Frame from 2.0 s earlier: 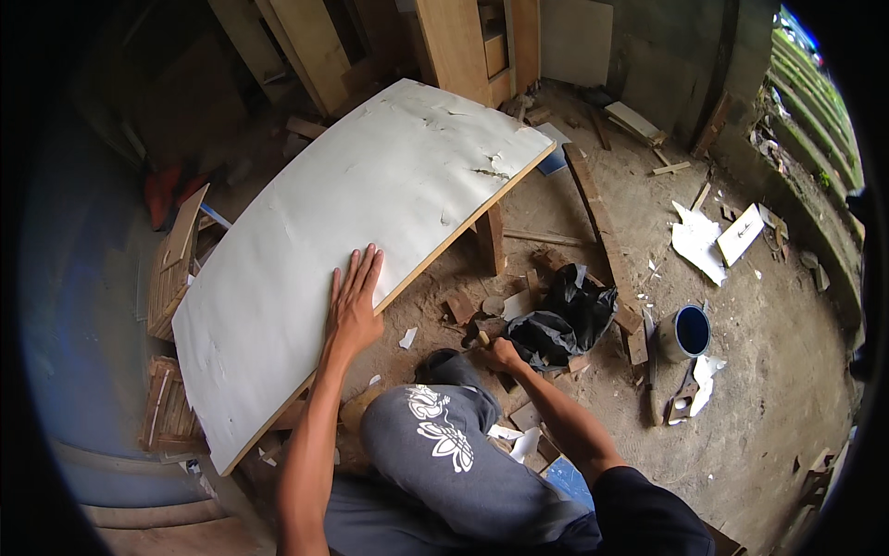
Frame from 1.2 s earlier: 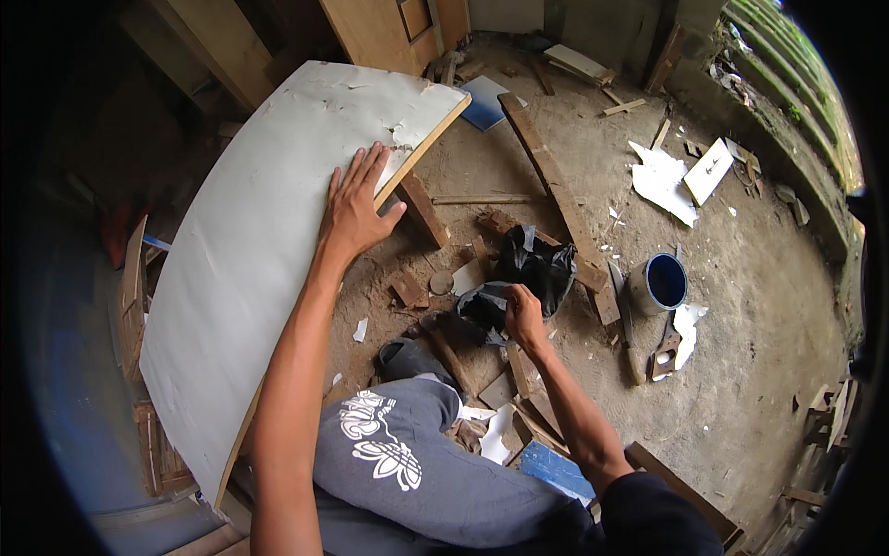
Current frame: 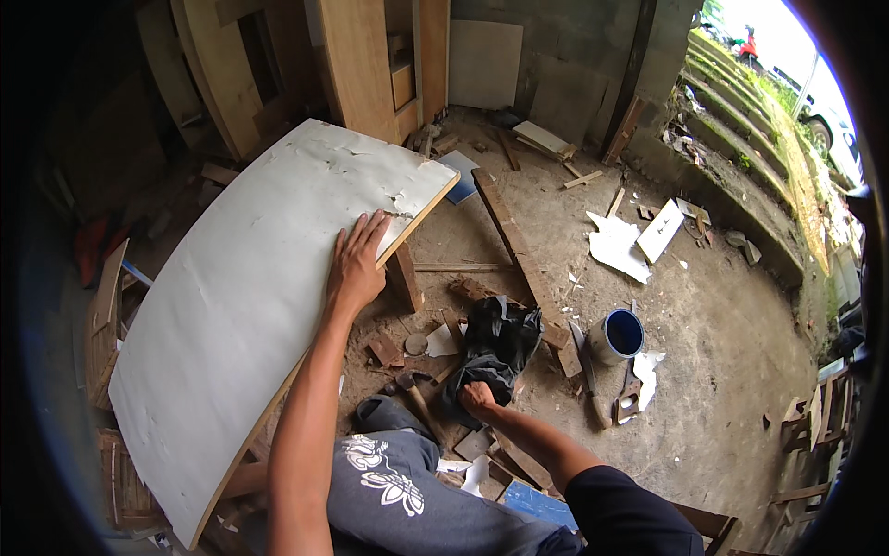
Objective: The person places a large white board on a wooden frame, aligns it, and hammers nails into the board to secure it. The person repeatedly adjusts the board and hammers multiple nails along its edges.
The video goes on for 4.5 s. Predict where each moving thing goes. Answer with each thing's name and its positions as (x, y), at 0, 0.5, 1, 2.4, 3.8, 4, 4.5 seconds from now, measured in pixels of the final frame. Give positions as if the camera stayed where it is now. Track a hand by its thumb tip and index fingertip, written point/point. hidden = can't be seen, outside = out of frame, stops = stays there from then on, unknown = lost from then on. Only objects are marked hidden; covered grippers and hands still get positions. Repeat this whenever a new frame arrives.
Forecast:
small black plastic bag: (479, 385) (469, 378) (460, 388) (467, 384) (474, 376) (469, 398) (469, 398)
left hand: (373, 265)/(385, 216) (372, 265)/(386, 218) (383, 265)/(386, 222) (383, 246)/(374, 250) (383, 246)/(374, 250) (382, 246)/(373, 250) (371, 253)/(370, 254)
right hand: (465, 398)/(468, 401) (456, 369)/(461, 377) (451, 337)/(453, 334) (455, 384)/(465, 385) (457, 369)/(460, 369) (450, 357)/(455, 360) (451, 351)/(457, 356)

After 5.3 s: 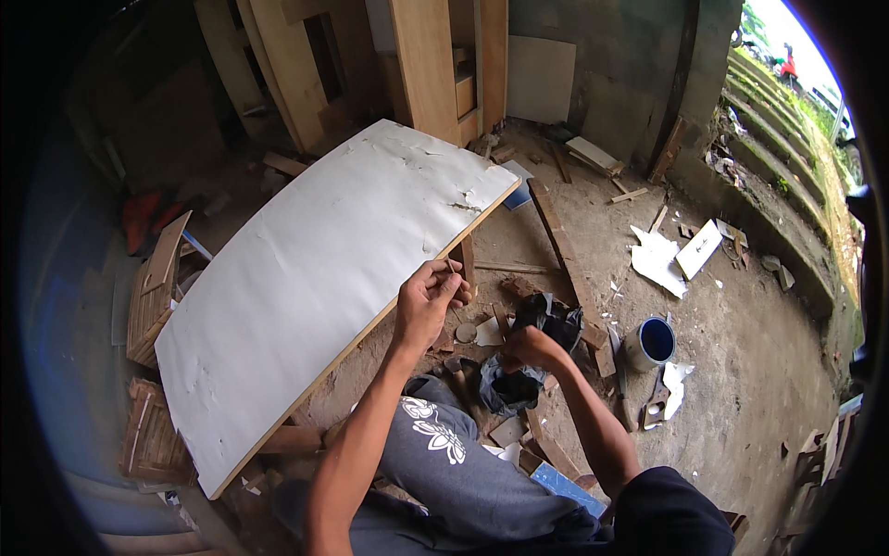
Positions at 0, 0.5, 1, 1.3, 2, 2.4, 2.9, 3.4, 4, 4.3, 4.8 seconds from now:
claw hammer with wooden handle: (463, 388) (464, 385) (452, 375) (495, 331) (503, 237) (498, 237) (509, 236) (543, 245) (545, 237) (534, 235) (524, 236)
small metal nail: (450, 267) (382, 246) (383, 244) (389, 244) hidden hidden hidden hidden (426, 181) (440, 186) (444, 183)
left hand: (458, 275)/(460, 270) (390, 247)/(387, 249) (392, 246)/(390, 249) (392, 246)/(393, 249) (374, 242)/(382, 259) (431, 260)/(428, 219) (432, 243)/(433, 211) (446, 211)/(430, 212) (430, 183)/(432, 185) (443, 192)/(444, 192) (446, 189)/(446, 188)
right hand: (499, 356)/(506, 350) (453, 382)/(458, 381) (444, 364)/(444, 371) (481, 307)/(478, 315) (488, 237)/(493, 243) (485, 235)/(495, 230) (496, 235)/(508, 234) (532, 239)/(530, 251) (528, 237)/(530, 246) (520, 238)/(524, 247) (512, 242)/(515, 251)

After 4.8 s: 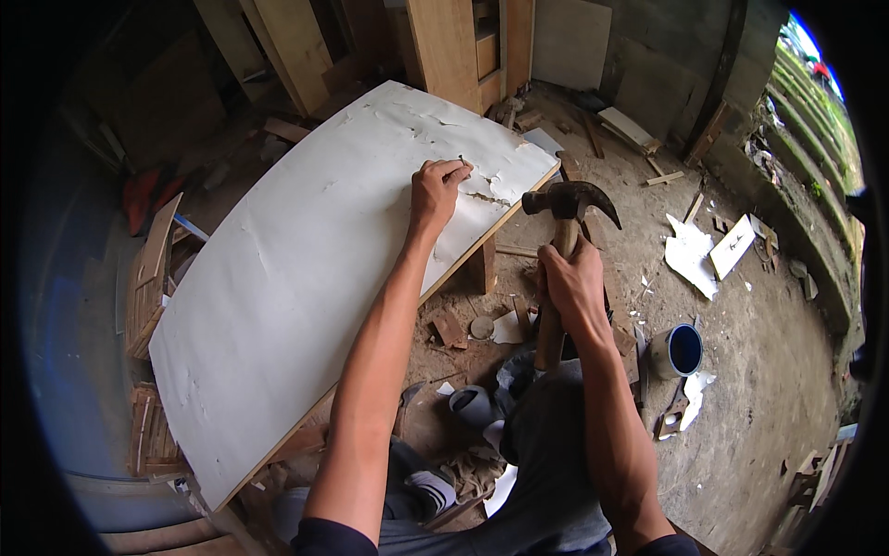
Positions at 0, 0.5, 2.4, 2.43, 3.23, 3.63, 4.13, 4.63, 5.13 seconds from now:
claw hammer with wooden handle: (564, 243) (546, 240) (321, 361) (321, 358) (298, 390) (297, 402) (218, 441) (213, 453) (205, 449)
small metal nail: (463, 161) (406, 278) (204, 466) (205, 466) (203, 466) (204, 474) stops
left hand: (466, 169)/(465, 167) (429, 291)/(402, 261) (222, 436)/(226, 431) (222, 435)/(225, 431) (218, 436)/(218, 428) (219, 448)/(221, 442) stops
right hand: (548, 248)/(551, 259) (529, 247)/(533, 253) (322, 373)/(332, 375) (322, 373)/(332, 373) (287, 389)/(292, 391) (288, 404)/(302, 406) (228, 459)/(244, 452) (224, 469)/(237, 455) (219, 468)/(230, 452)

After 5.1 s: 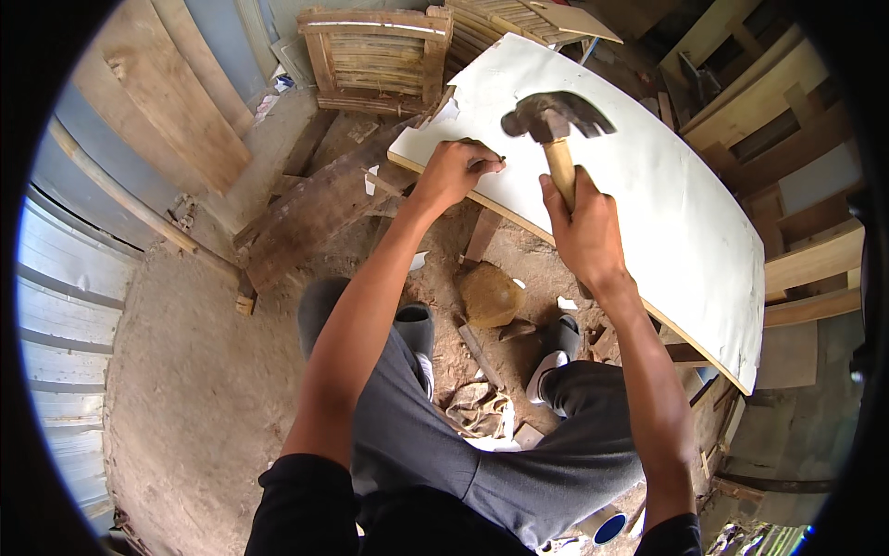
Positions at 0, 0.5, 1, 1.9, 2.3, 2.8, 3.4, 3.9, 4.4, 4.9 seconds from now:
claw hammer with wooden handle: (561, 167) (547, 183) (568, 167) (585, 147) (611, 145) (596, 173) (523, 173) (548, 147) (634, 204) (719, 274)
left hand: (496, 167)/(499, 160) (496, 168)/(496, 161) (487, 158)/(485, 147) (422, 132)/(407, 132) (421, 133)/(407, 131) (419, 133)/(410, 133) (418, 135)/(410, 135) (416, 135)/(409, 135) (406, 129)/(395, 140) (383, 116)/(369, 131)
right hand: (543, 186)/(561, 200) (539, 194)/(554, 203) (555, 182)/(568, 202) (558, 178)/(572, 193) (571, 173)/(578, 192) (550, 177)/(560, 192) (519, 175)/(541, 198) (537, 162)/(554, 183) (628, 215)/(626, 248) (716, 266)/(697, 294)

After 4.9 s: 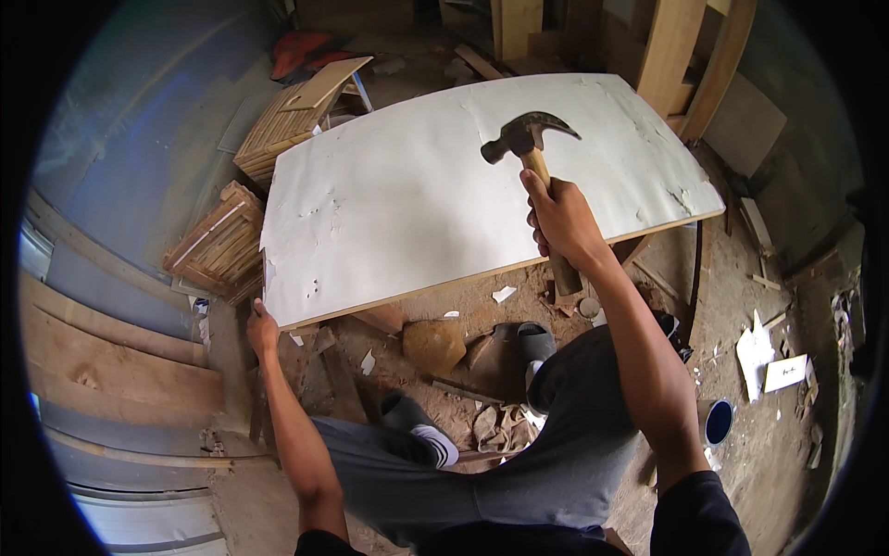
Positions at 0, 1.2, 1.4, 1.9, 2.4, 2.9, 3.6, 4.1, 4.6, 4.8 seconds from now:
white-topped wooden table: (472, 188) (472, 188) (472, 188) (472, 188) (472, 188) (472, 188) (470, 179) (477, 171) (493, 150) (505, 143)
claw hammer with wooden handle: (538, 174) (601, 180) (598, 182) (674, 203) hidden hidden hidden hidden hidden hidden
left hand: (254, 296)/(260, 309) (419, 271)/(459, 233) (420, 273)/(459, 234) (433, 273)/(467, 235) (441, 271)/(473, 234) (445, 265)/(445, 234) (263, 289)/(271, 313) (227, 267)/(243, 267) (216, 233)/(234, 240) (236, 236)/(255, 250)
right hand: (526, 172)/(537, 211) (593, 178)/(586, 208) (592, 177)/(585, 212) (656, 213)/(660, 240) (599, 355)/(604, 355) (609, 254)/(606, 267) (490, 265)/(450, 231) (513, 242)/(480, 202) (532, 273)/(515, 188) (498, 247)/(457, 193)

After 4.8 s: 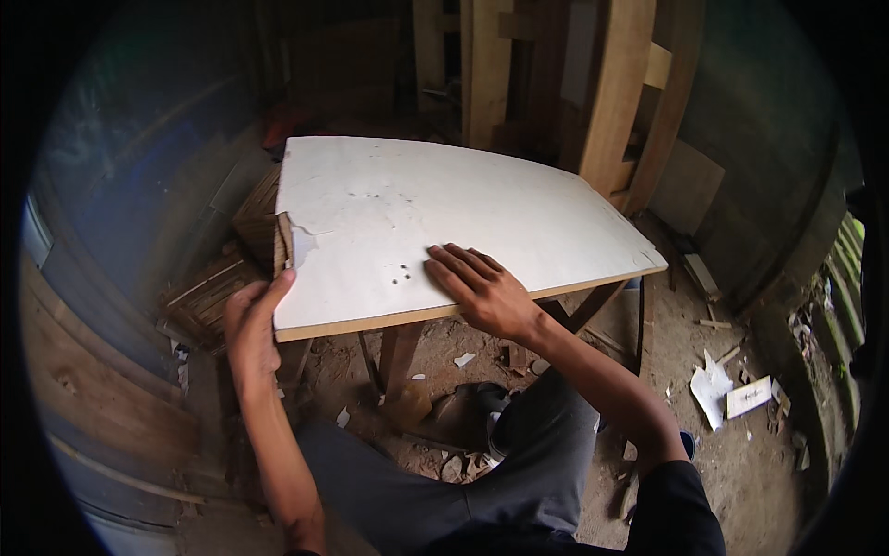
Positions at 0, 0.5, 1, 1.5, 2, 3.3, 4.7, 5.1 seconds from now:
white-topped wooden table: (465, 229) (482, 165) (576, 129) (610, 140) (574, 146) (419, 221) (395, 224) (382, 221)
left hand: (282, 270)/(290, 284) (298, 153)/(325, 180) (389, 251)/(368, 251) (402, 245)/(410, 262) (377, 272)/(397, 281) (359, 397)/(383, 398) (283, 343)/(302, 334) (274, 339)/(298, 331)
right hand: (454, 301)/(427, 262) (519, 241)/(486, 195) (612, 175)/(622, 158) (649, 171)/(666, 162) (612, 170)/(627, 152) (356, 269)/(331, 260) (540, 243)/(552, 228) (557, 245)/(576, 234)

